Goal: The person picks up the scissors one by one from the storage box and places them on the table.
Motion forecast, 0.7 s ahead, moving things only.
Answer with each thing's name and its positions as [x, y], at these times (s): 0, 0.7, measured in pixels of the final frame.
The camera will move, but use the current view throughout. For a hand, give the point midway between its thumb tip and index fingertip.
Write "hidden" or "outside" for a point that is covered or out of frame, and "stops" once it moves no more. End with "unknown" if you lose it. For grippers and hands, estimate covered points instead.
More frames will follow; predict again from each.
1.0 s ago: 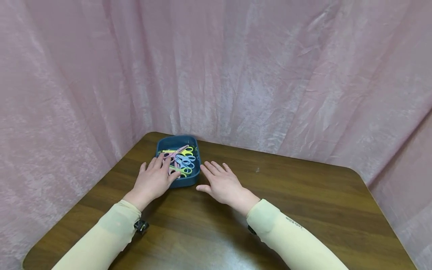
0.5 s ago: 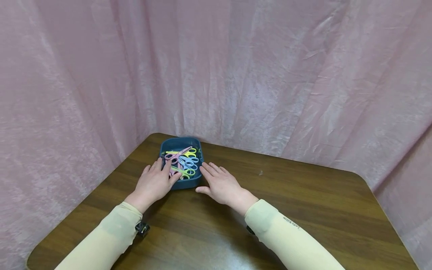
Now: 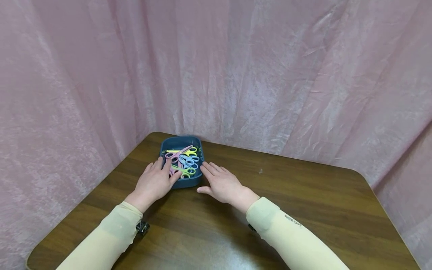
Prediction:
dark blue storage box: [182, 161] [193, 162]
right hand: [198, 178] [209, 180]

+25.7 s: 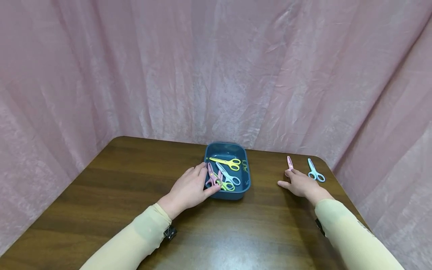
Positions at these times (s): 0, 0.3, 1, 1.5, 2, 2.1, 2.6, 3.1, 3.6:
pink scissors: [291, 167] [293, 166] [301, 169] stops
right hand: [279, 178] [283, 178] [291, 180] [291, 181] [312, 174] [312, 175] [308, 176] [307, 176] [294, 166]

